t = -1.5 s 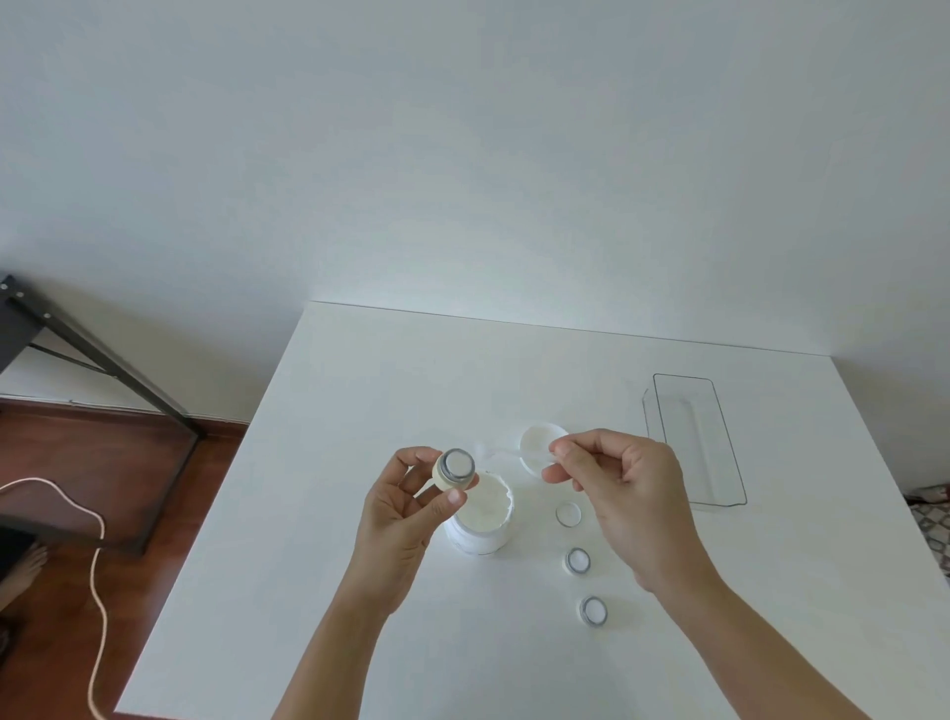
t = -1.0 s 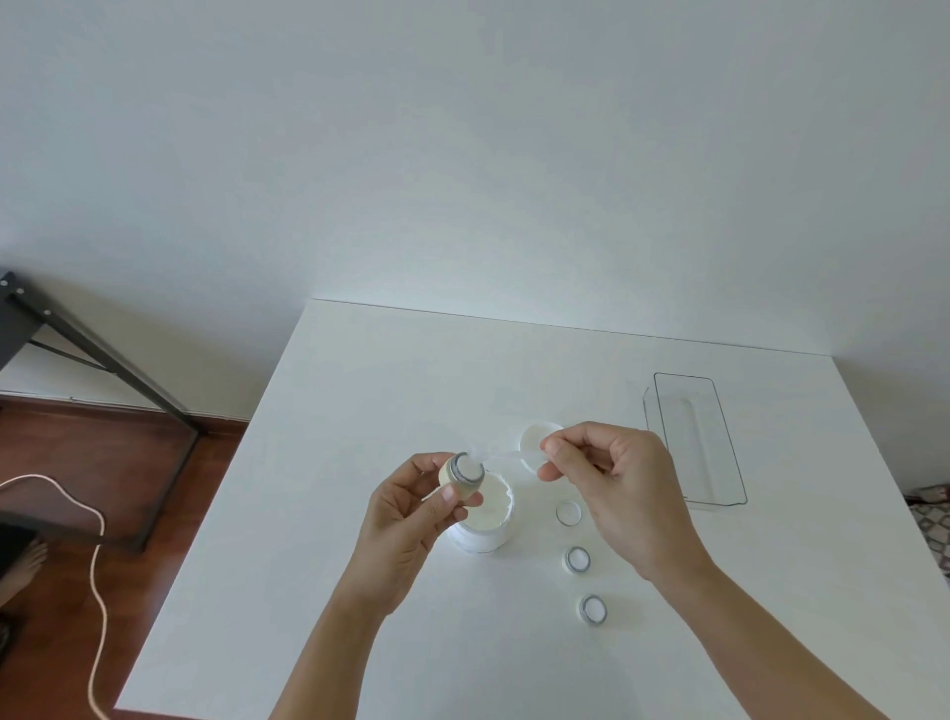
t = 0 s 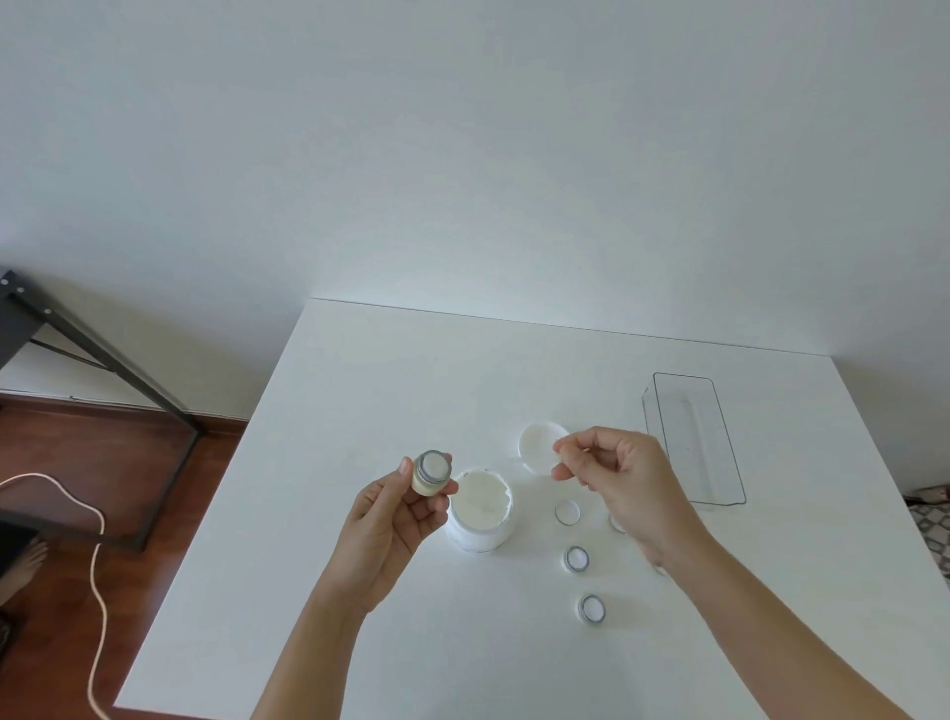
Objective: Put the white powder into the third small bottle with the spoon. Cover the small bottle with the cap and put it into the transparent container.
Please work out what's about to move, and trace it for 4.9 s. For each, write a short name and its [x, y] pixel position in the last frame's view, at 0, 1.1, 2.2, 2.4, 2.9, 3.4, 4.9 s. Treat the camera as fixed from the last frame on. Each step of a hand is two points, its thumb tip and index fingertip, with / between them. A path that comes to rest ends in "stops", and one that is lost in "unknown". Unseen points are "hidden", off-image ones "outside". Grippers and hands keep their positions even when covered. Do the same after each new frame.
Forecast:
small clear plastic spoon: [521, 453] [581, 464] hidden hidden hidden hidden hidden
small cream-colored bottle: [430, 474] [473, 492] [644, 529] [657, 522] [667, 512] [689, 528] [694, 531]
small gold bottle cap: hidden [665, 567] [683, 564] [701, 549] [773, 501] [759, 529] [743, 532]
left hand: [408, 460]/[451, 466] [459, 498]/[477, 468] [637, 546]/[630, 516] [655, 541]/[646, 511] [665, 527]/[656, 493] [690, 543]/[681, 510] [698, 549]/[685, 517]
right hand: [563, 450]/[554, 455] [610, 472]/[601, 472] [666, 578]/[655, 544] [679, 560]/[676, 546] [716, 516]/[708, 459] [713, 537]/[717, 504] [715, 550]/[701, 521]

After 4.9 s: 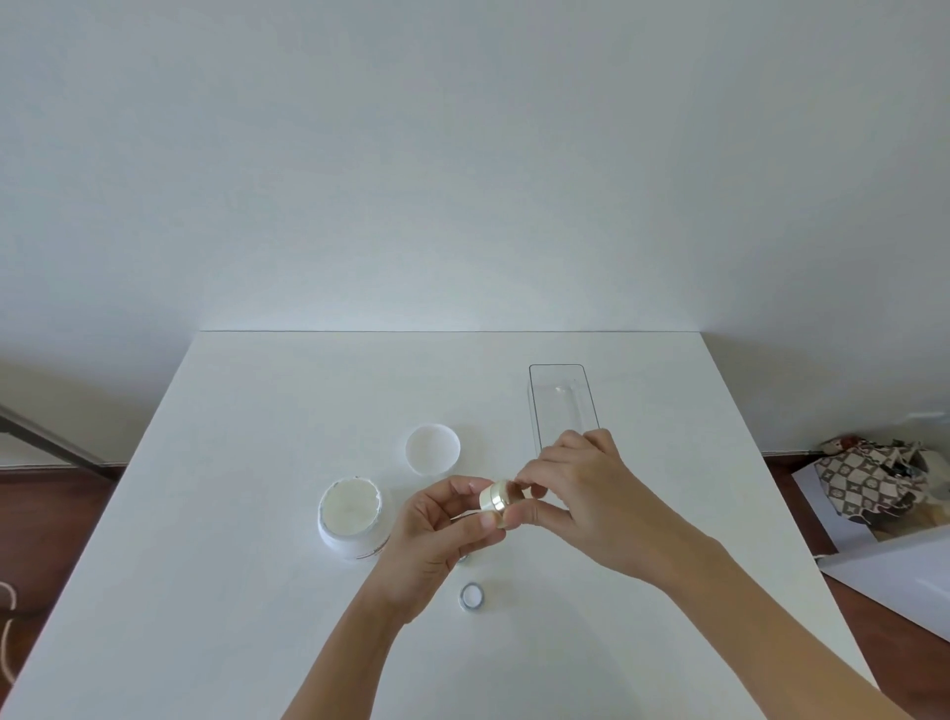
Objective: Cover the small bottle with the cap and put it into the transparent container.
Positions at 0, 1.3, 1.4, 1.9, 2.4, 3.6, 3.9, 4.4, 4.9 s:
small cream-colored bottle: [494, 502] [561, 515] [560, 527] [554, 531] hidden [556, 533] stops
small cream-colored bottle: [459, 553] [459, 553] [459, 553] [459, 553] [455, 545] [485, 493] [484, 490] [486, 499] [485, 498]
small gold bottle cap: [509, 494] [565, 511] [565, 524] [555, 527] hidden [557, 530] stops
small gold bottle cap: [504, 507] [504, 507] [504, 507] [504, 507] hidden [496, 483] [494, 481] [496, 491] [497, 490]
left hand: [497, 518]/[496, 491] [448, 549]/[444, 519] [447, 568]/[446, 534] [458, 580]/[458, 542] [465, 565]/[455, 539] [501, 516]/[484, 486] [500, 514]/[483, 484] [499, 511]/[491, 488] [502, 521]/[488, 490]
right hand: [500, 515]/[507, 492] [558, 527]/[559, 512] [558, 536]/[560, 525] [556, 535]/[559, 529] [517, 516]/[492, 496] [488, 496]/[496, 474] [489, 486]/[491, 461] [508, 500]/[483, 473] [498, 494]/[487, 480]

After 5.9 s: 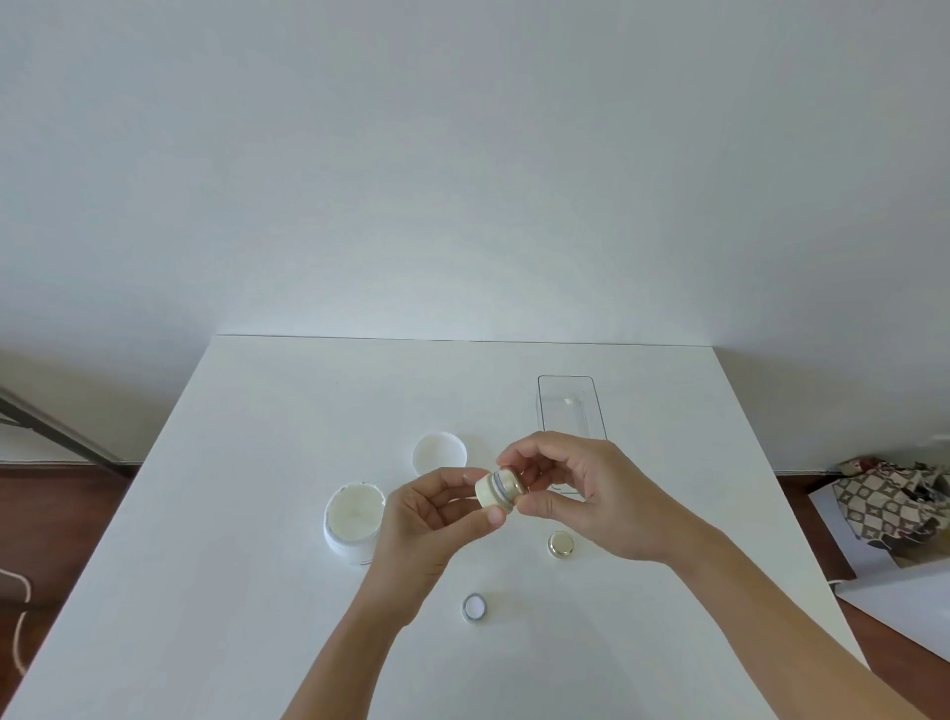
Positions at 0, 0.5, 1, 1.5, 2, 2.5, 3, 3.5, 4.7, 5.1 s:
small cream-colored bottle: [493, 493] [500, 496] [499, 497] [497, 489] [500, 486] [499, 484] [504, 495] [529, 538] hidden [527, 547]
small cream-colored bottle: [473, 607] [473, 607] [473, 607] [473, 607] [473, 607] [473, 607] [473, 607] [473, 607] [437, 562] [453, 517]
small gold bottle cap: [511, 484] [515, 491] [514, 491] [509, 485] [511, 480] [509, 477] [514, 489] [533, 535] hidden [527, 544]
small gold bottle cap: [458, 515] [458, 515] [458, 515] [458, 515] [458, 515] [458, 515] [458, 515] [458, 515] [474, 515] [497, 488]
left hand: [503, 512]/[495, 480] [517, 522]/[501, 476] [519, 522]/[503, 476] [514, 514]/[500, 471] [519, 510]/[505, 469] [516, 509]/[502, 469] [511, 528]/[496, 476] [474, 642]/[472, 581] [452, 582]/[443, 549] [469, 544]/[443, 511]
right hand: [514, 500]/[500, 469] [505, 469]/[525, 503] [508, 473]/[530, 497] [510, 476]/[522, 481] [506, 488]/[508, 474] [503, 486]/[506, 476] [509, 496]/[511, 494] [526, 539]/[526, 522] [472, 519]/[463, 506] [488, 493]/[512, 491]

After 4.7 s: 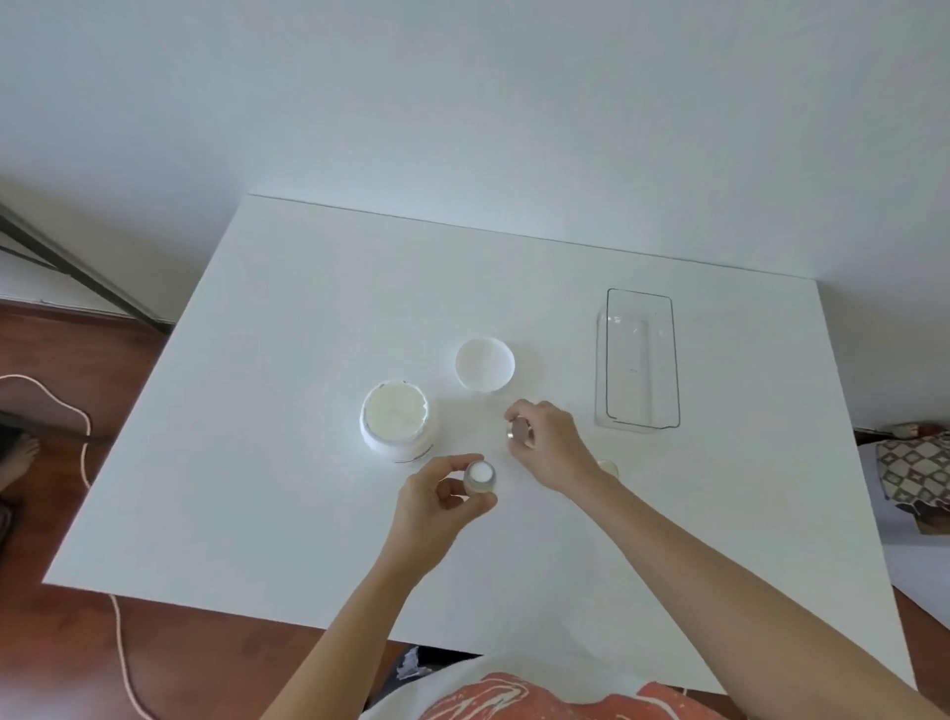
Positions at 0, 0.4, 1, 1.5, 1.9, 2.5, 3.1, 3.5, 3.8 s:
small cream-colored bottle: [479, 478] [513, 444] [556, 431] [552, 427] [560, 433] [557, 434] [566, 440] [569, 444] [583, 443]
small gold bottle cap: [518, 432] [565, 417] [561, 416] [563, 416] [568, 423] [566, 422] [575, 432] [579, 433] [591, 434]
left hand: [491, 498]/[484, 464] [521, 470]/[496, 431] [568, 451]/[550, 411] [559, 446]/[544, 408] [567, 454]/[551, 413] [567, 459]/[548, 417] [579, 464]/[556, 424] [581, 468]/[562, 431] [592, 470]/[574, 432]
right hand: [514, 436]/[506, 421] [555, 423]/[580, 422] [553, 436]/[557, 393] [556, 396]/[569, 409] [559, 393]/[584, 429] [569, 432]/[558, 400] [569, 421]/[576, 436] [576, 442]/[571, 430] [587, 438]/[584, 437]

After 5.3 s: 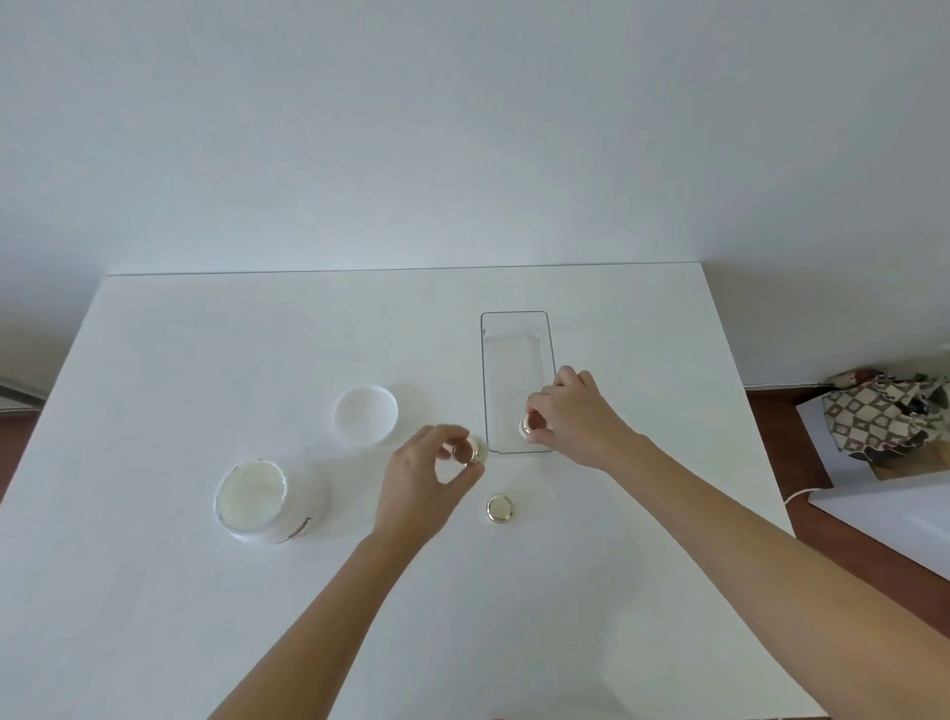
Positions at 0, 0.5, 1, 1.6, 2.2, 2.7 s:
small cream-colored bottle: [500, 511] [500, 511] [500, 511] [499, 510] [545, 455] [526, 401]
small cream-colored bottle: [466, 451] [508, 428] [507, 433] stops
small gold bottle cap: [500, 508] [500, 508] [500, 508] [500, 507] [549, 452] [528, 398]
small gold bottle cap: [463, 448] [508, 425] [507, 432] stops
left hand: [477, 468]/[469, 444] [501, 423]/[508, 415] [495, 428]/[500, 423] [480, 447]/[483, 406] stops
right hand: [528, 425]/[537, 415] [537, 423]/[547, 419] [547, 420]/[552, 429] [512, 511]/[512, 493] [537, 470]/[537, 442] [542, 393]/[518, 387]

